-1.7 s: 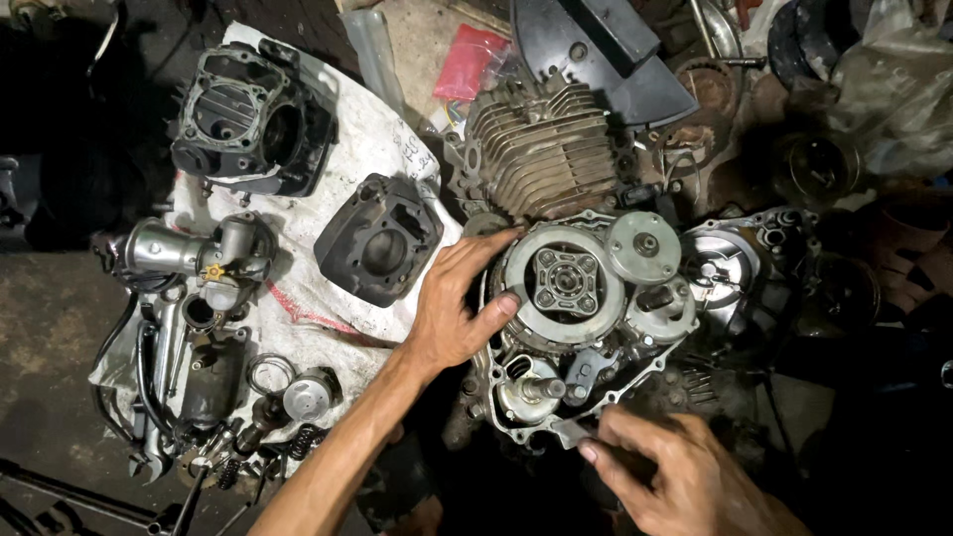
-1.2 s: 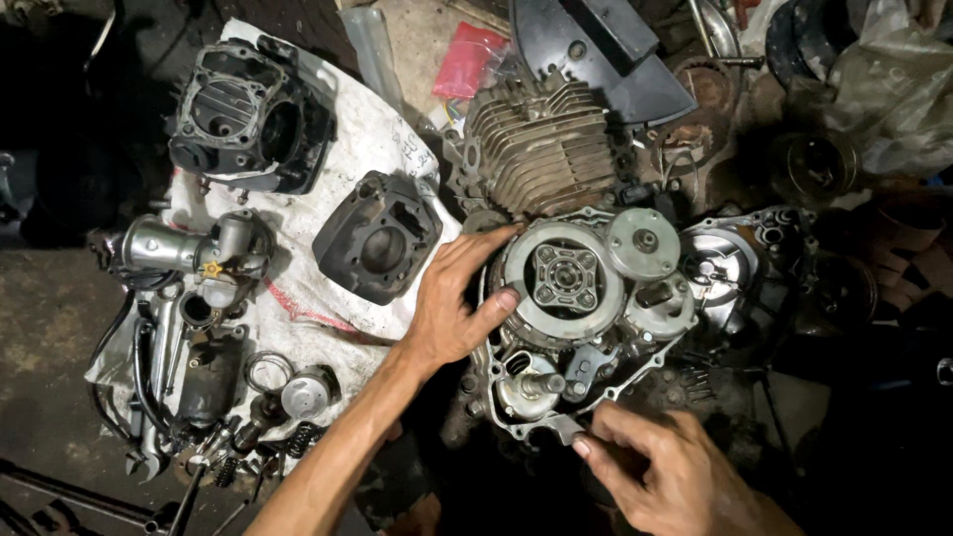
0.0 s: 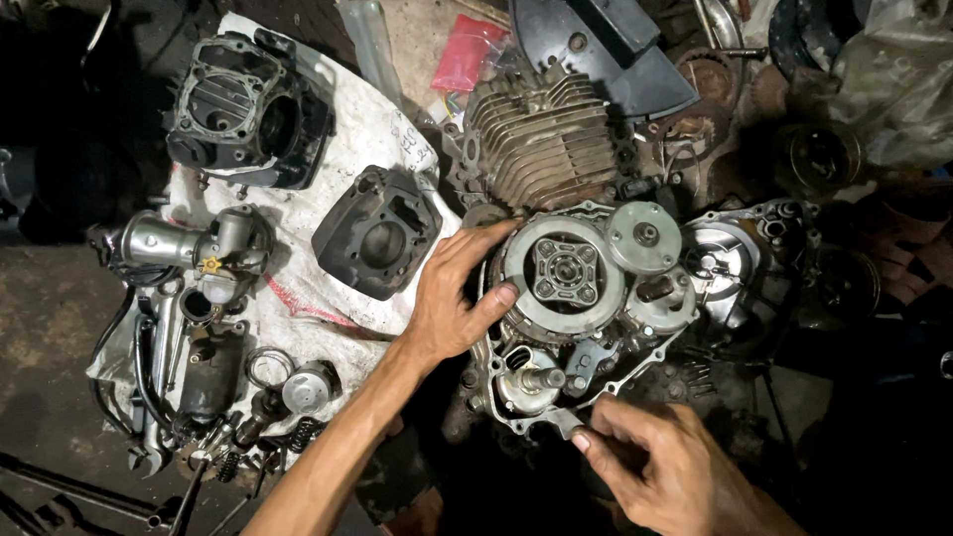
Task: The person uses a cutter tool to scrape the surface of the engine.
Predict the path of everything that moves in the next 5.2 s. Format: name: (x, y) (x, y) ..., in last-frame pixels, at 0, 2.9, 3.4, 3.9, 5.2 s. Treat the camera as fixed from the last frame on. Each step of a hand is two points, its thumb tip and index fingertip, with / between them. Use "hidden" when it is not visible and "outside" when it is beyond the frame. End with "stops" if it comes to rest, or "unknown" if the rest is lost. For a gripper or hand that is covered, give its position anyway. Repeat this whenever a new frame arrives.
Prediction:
yellow-handled cutter knife: (581, 424) hidden hidden (476, 483) (453, 349)
left hand: (513, 292)/(516, 226) (495, 268)/(517, 227) (494, 276)/(508, 236) (460, 319)/(466, 271) (472, 364)/(461, 346)

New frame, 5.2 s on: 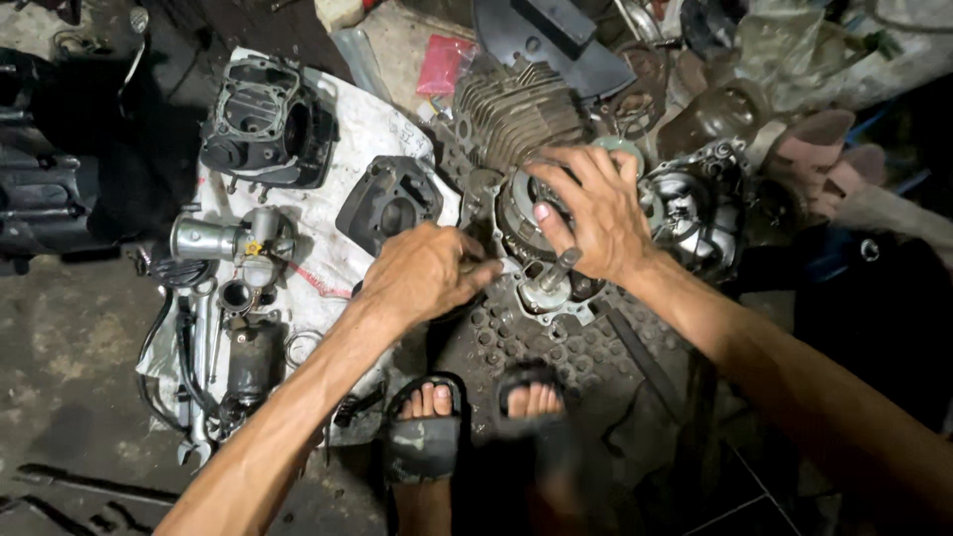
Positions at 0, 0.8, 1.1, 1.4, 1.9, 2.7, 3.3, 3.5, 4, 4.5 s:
yellow-handled cutter knife: (474, 268) (459, 266) (459, 272) (459, 283) (458, 271) (460, 272) (459, 274) (458, 268) (459, 269) (465, 272)
left hand: (492, 273)/(478, 269) (482, 275)/(469, 288) (483, 272)/(459, 286) (489, 279)/(464, 293) (492, 267)/(467, 290) (499, 269)/(480, 280) (500, 276)/(482, 282) (499, 271)/(474, 278) (499, 276)/(482, 279) (504, 275)/(479, 284)

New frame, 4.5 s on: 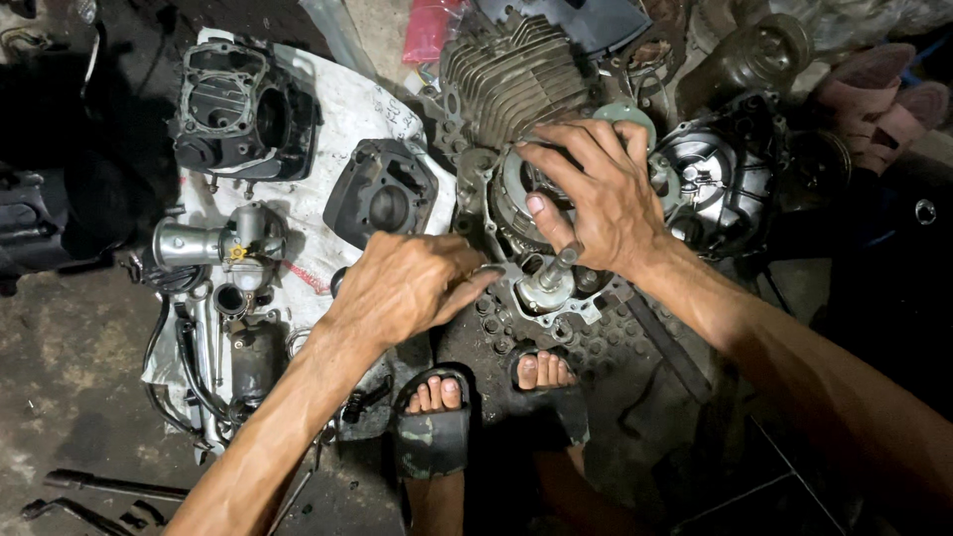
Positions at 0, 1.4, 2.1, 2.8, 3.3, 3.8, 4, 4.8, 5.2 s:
yellow-handled cutter knife: (453, 274) (454, 284) (460, 303) (461, 302) (476, 337) (454, 304) (460, 283) (433, 235) (408, 220)
left hand: (495, 276)/(470, 285) (500, 277)/(473, 289) (502, 289)/(480, 302) (501, 295)/(478, 311) (522, 309)/(497, 323) (494, 285)/(470, 295) (498, 281)/(470, 293) (446, 227)/(443, 231) (459, 207)/(462, 195)

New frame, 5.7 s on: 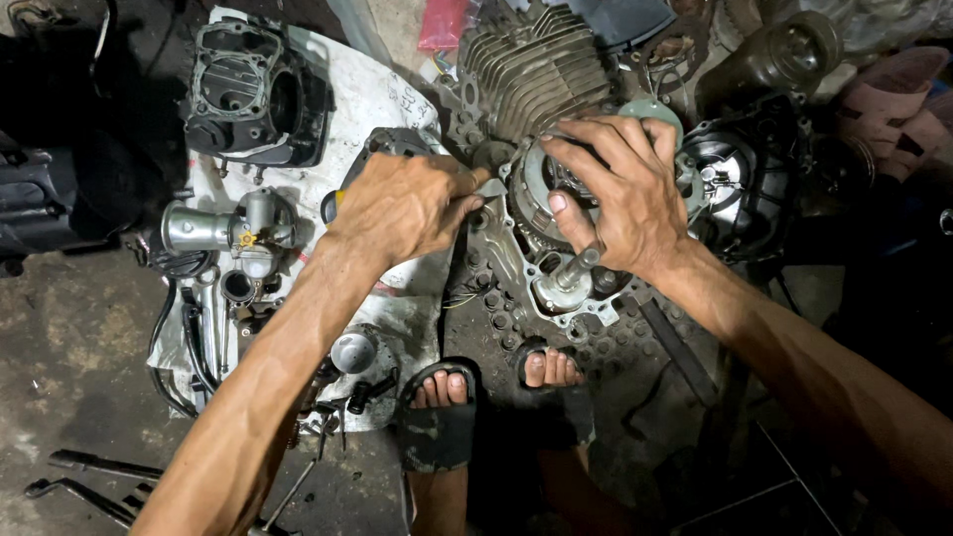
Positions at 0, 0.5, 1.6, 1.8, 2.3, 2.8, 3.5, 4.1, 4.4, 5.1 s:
yellow-handled cutter knife: (414, 198) (419, 218) (416, 219) (418, 222) (417, 224) (418, 234) (407, 243) (450, 250) (447, 186) (403, 161)
open motorcycle engine with finned cylinder: (573, 182) (572, 183) (575, 185) (575, 185) (575, 185) (576, 185) (573, 185) (577, 179) (579, 179) (592, 173)
left hand: (465, 198)/(458, 209) (483, 223)/(478, 228) (480, 222)/(467, 230) (482, 227)/(478, 228) (483, 228)/(473, 231) (482, 236)/(485, 231) (474, 256)/(464, 258) (517, 242)/(505, 229) (483, 203)/(469, 214) (459, 110)/(432, 124)
right hand: (553, 199)/(544, 149) (552, 200)/(543, 149) (554, 201)/(545, 150) (555, 201)/(547, 150) (554, 200)/(545, 150) (555, 200)/(545, 149) (553, 199)/(544, 149) (552, 198)/(547, 149) (557, 199)/(551, 147) (562, 192)/(562, 141)

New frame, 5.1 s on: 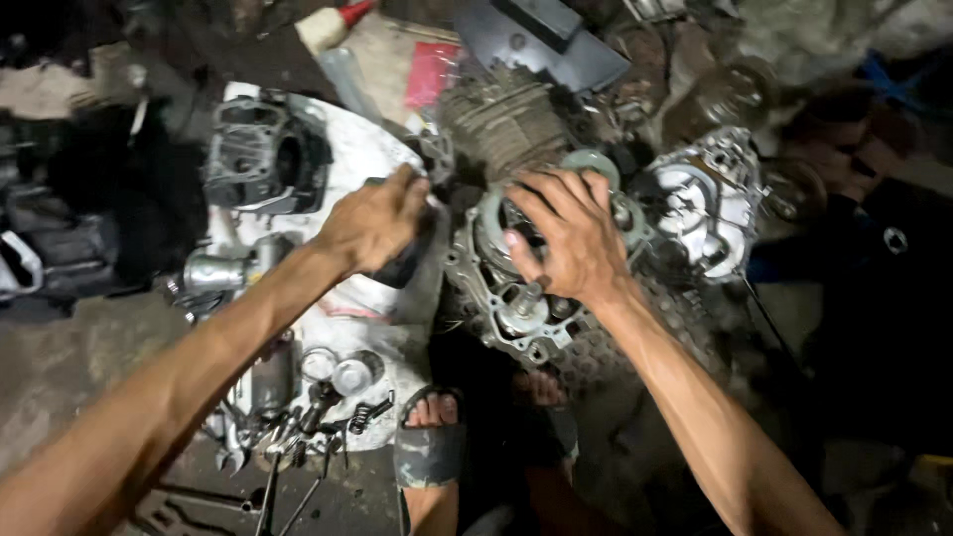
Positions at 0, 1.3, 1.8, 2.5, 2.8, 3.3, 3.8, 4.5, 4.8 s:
yellow-handled cutter knife: (380, 216) (386, 224) (385, 232) (384, 246) (383, 251) (381, 257) stops
left hand: (422, 175)/(407, 182) (443, 223)/(437, 231) (446, 227)/(428, 243) (451, 241)/(437, 251) (450, 239)/(436, 254) (450, 245)/(433, 261) (452, 255)/(441, 263) stops

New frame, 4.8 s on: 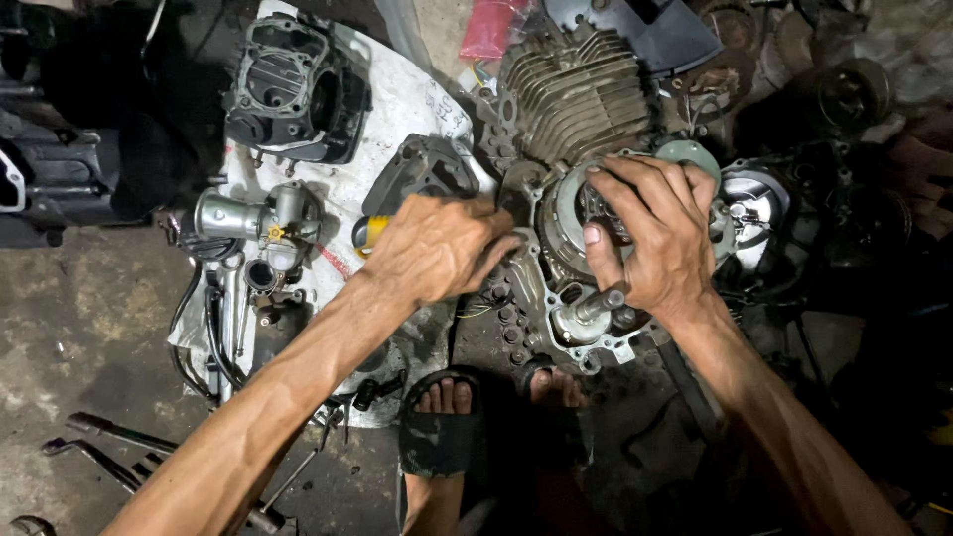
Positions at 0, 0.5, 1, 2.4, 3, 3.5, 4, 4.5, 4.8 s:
yellow-handled cutter knife: (432, 234) (431, 234) (434, 235) (432, 263) (432, 277) (433, 283) (440, 292) (442, 299) (444, 304)
left hand: (516, 236)/(490, 248) (519, 234)/(497, 245) (518, 234)/(502, 245) (519, 255)/(499, 263) (514, 266)/(505, 258) (518, 271)/(505, 270) (530, 292)/(517, 290) stops

